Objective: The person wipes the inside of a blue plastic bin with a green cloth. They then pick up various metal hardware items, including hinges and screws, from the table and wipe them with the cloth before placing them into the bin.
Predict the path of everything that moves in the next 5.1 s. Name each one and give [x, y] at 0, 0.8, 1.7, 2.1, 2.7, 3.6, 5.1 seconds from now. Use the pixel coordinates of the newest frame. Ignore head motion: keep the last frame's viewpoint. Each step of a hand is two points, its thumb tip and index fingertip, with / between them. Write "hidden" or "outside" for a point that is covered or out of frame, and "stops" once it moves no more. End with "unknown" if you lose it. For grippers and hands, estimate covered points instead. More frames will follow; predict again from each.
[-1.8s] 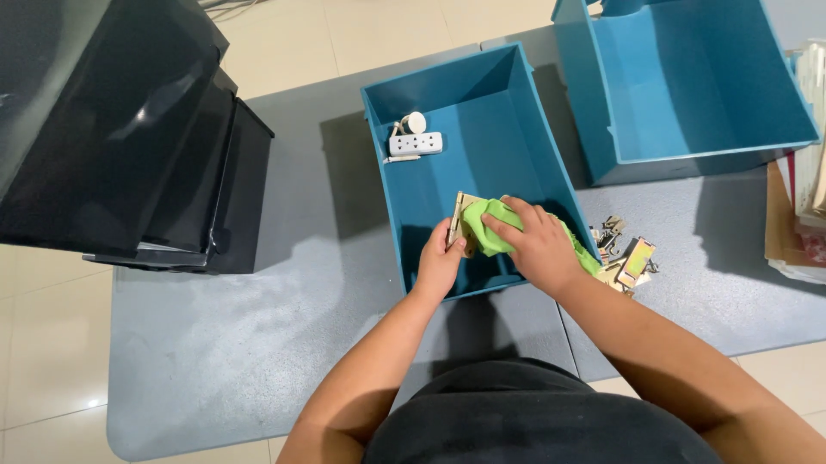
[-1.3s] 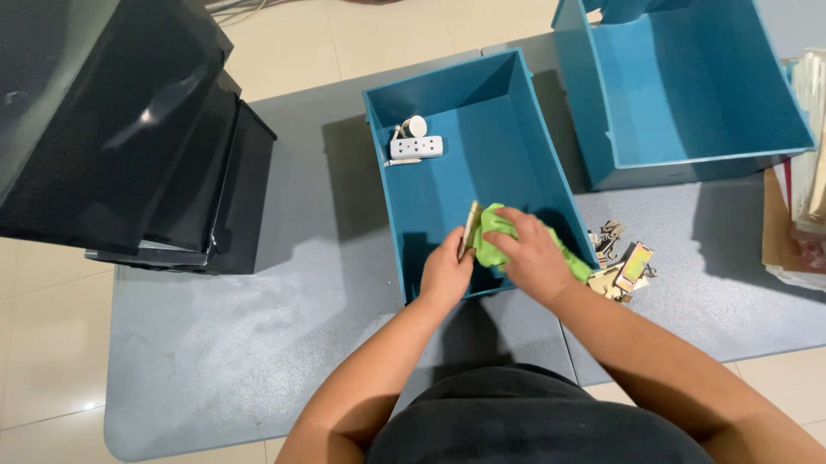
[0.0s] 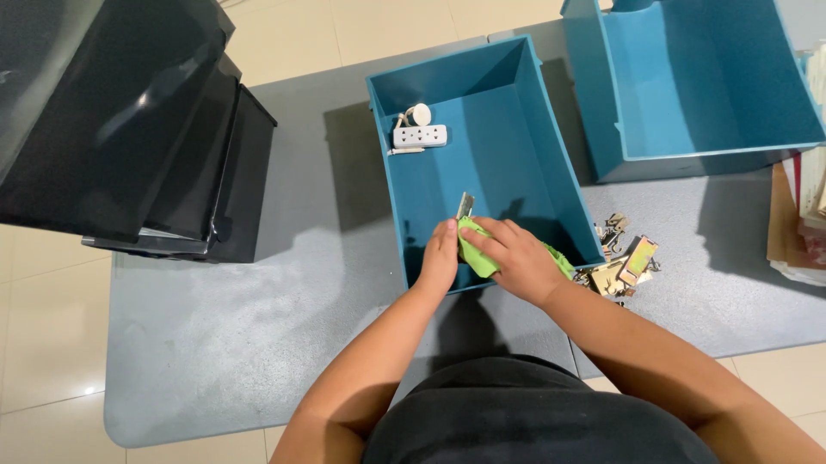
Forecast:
green cloth: [478, 250] [473, 247] [478, 232] [478, 230] [482, 227] [472, 243] [486, 229]
left hand: [455, 223]/[466, 219] [445, 218]/[467, 230] [439, 215]/[468, 226] [444, 219]/[464, 217] [457, 224]/[444, 203] [447, 219]/[452, 203] [475, 236]/[482, 231]
right hand: [497, 263]/[466, 227] [497, 256]/[462, 230] [496, 253]/[467, 218] [496, 255]/[469, 216] [494, 248]/[479, 206] [499, 253]/[460, 227] [497, 240]/[486, 199]

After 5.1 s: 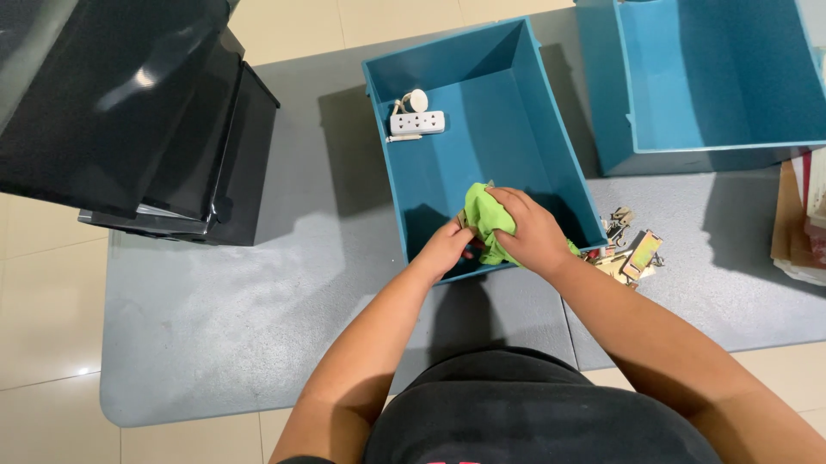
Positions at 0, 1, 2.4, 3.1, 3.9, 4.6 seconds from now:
wide brass hinge: [467, 217] [463, 201] stops
left hand: [476, 228]/[483, 223] [465, 227]/[470, 210] stops
right hand: [499, 231]/[489, 189] [508, 235]/[473, 203] [502, 234]/[463, 207] stops

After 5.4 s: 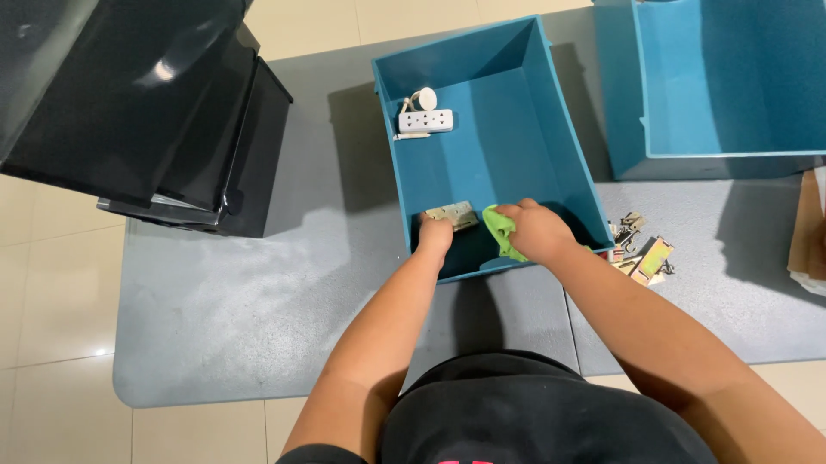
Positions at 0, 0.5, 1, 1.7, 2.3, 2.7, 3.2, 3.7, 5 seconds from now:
green cloth: [501, 231] [488, 244] [481, 204] [467, 186] [561, 167] [684, 201] [688, 233] [653, 204] [536, 198]
wide brass hinge: [450, 215] [446, 215] [422, 160] [418, 142] stops
narrow tarnished hinge: [652, 260] [652, 260] hidden hidden hidden hidden [640, 231] [654, 155] [485, 193]
left hand: [448, 223]/[438, 210] [458, 234]/[444, 213] [448, 202]/[429, 174] [442, 187]/[427, 159] [552, 173]/[556, 146] [650, 224]/[644, 204] [609, 243]/[605, 230] [615, 179]/[609, 179] [483, 188]/[492, 184]
right hand: [516, 237]/[494, 209] [501, 246]/[475, 239] [465, 190]/[451, 186] [479, 182]/[452, 165] [549, 192]/[555, 113] [663, 207]/[685, 160] [680, 242]/[695, 199] [648, 222]/[654, 168] [520, 191]/[519, 158]

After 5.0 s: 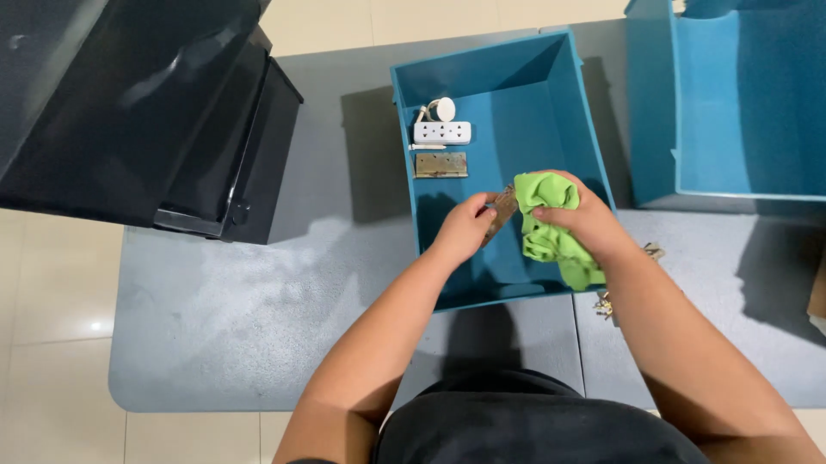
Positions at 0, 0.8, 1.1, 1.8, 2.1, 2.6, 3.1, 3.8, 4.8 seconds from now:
green cloth: [550, 222] [482, 208] [480, 221] [492, 208] [558, 194] [686, 259] [674, 277] [654, 278] [555, 233]
narrow tarnished hinge: [498, 213] [435, 187] [439, 182] [435, 173] stops
wide brass hinge: [649, 285] [649, 285] [649, 285] [649, 285] [649, 285] [649, 285] [640, 276] [632, 255] [556, 196]
left hand: [495, 205]/[505, 200] [453, 210]/[447, 196] [454, 223]/[449, 200] [472, 210]/[469, 177] [537, 204]/[534, 157] [636, 266]/[643, 251] [599, 259]/[598, 257] [593, 274]/[598, 249] [541, 209]/[542, 190]
right hand: [535, 213]/[535, 179] [488, 215]/[471, 195] [485, 225]/[465, 211] [501, 222]/[490, 186] [561, 216]/[558, 172] [684, 273]/[696, 233] [682, 292]/[680, 254] [657, 292]/[656, 258] [549, 237]/[567, 183]

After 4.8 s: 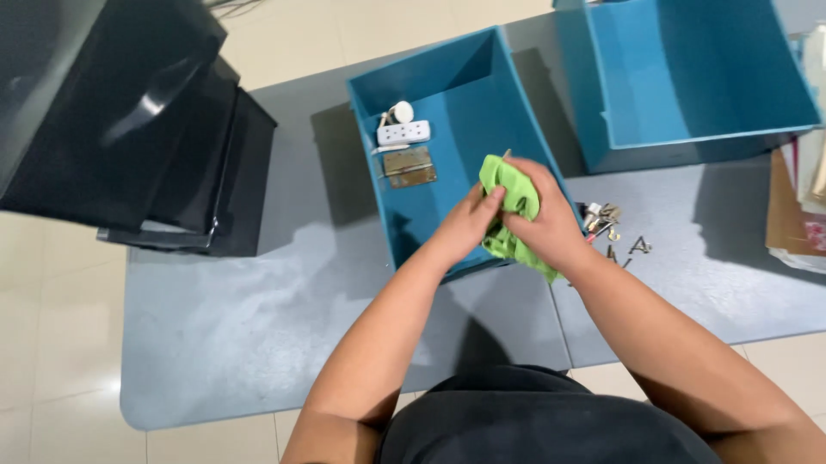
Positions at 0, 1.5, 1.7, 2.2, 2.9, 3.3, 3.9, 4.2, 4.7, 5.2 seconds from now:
green cloth: [511, 206] [438, 196] [448, 188] [544, 180] [616, 222] [613, 224] [550, 202] [505, 181] [457, 216] [440, 186]
wide brass hinge: [501, 168] [394, 188] [399, 177] stops
red and black screwdriver: [595, 233] [595, 233] [595, 233] hidden hidden hidden [526, 166] [479, 180] hidden hidden
left hand: [495, 186]/[500, 170] [408, 175]/[398, 165] [430, 172]/[414, 150] [524, 167]/[524, 135] [550, 228]/[550, 223] [554, 227]/[553, 220] [528, 169]/[529, 163] [479, 183]/[483, 180] [421, 191]/[424, 184] [406, 160]/[407, 157]
right hand: [506, 211]/[515, 156] [431, 190]/[433, 157] [450, 191]/[451, 146] [545, 185]/[557, 135] [623, 228]/[630, 184] [620, 228]/[628, 185] [552, 215]/[553, 170] [510, 191]/[511, 148] [450, 220]/[442, 190] [442, 185]/[431, 163]

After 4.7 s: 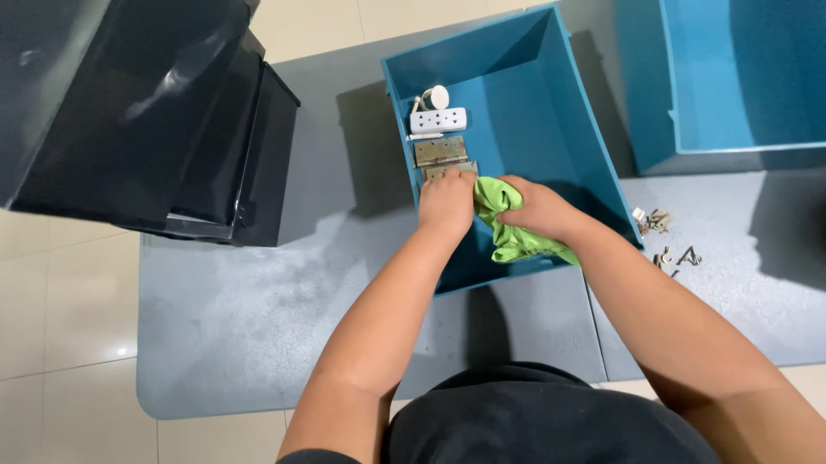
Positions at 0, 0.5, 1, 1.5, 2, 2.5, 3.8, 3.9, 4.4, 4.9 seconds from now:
green cloth: [506, 217] [482, 180] [478, 175] [578, 168] [683, 222] [641, 226] [523, 208] [510, 209] [467, 174] [477, 167]
white-capped metal tool: [639, 215] hidden hidden hidden hidden [585, 202] [501, 166] [489, 166] hidden hidden
left hand: [466, 187]/[469, 179] [444, 150]/[445, 147] [433, 135]/[434, 128] [542, 168]/[548, 147] [648, 221]/[658, 200] [598, 228]/[580, 206] [481, 179]/[489, 166] [471, 176]/[476, 168] [437, 144]/[442, 146] [441, 136]/[447, 128]
right hand: [499, 220]/[490, 187] [485, 179]/[473, 155] [485, 177]/[469, 150] [585, 184]/[577, 136] [683, 240]/[693, 192] [651, 239]/[648, 196] [528, 215]/[514, 168] [512, 213]/[498, 170] [470, 174]/[458, 151] [481, 168]/[473, 138]

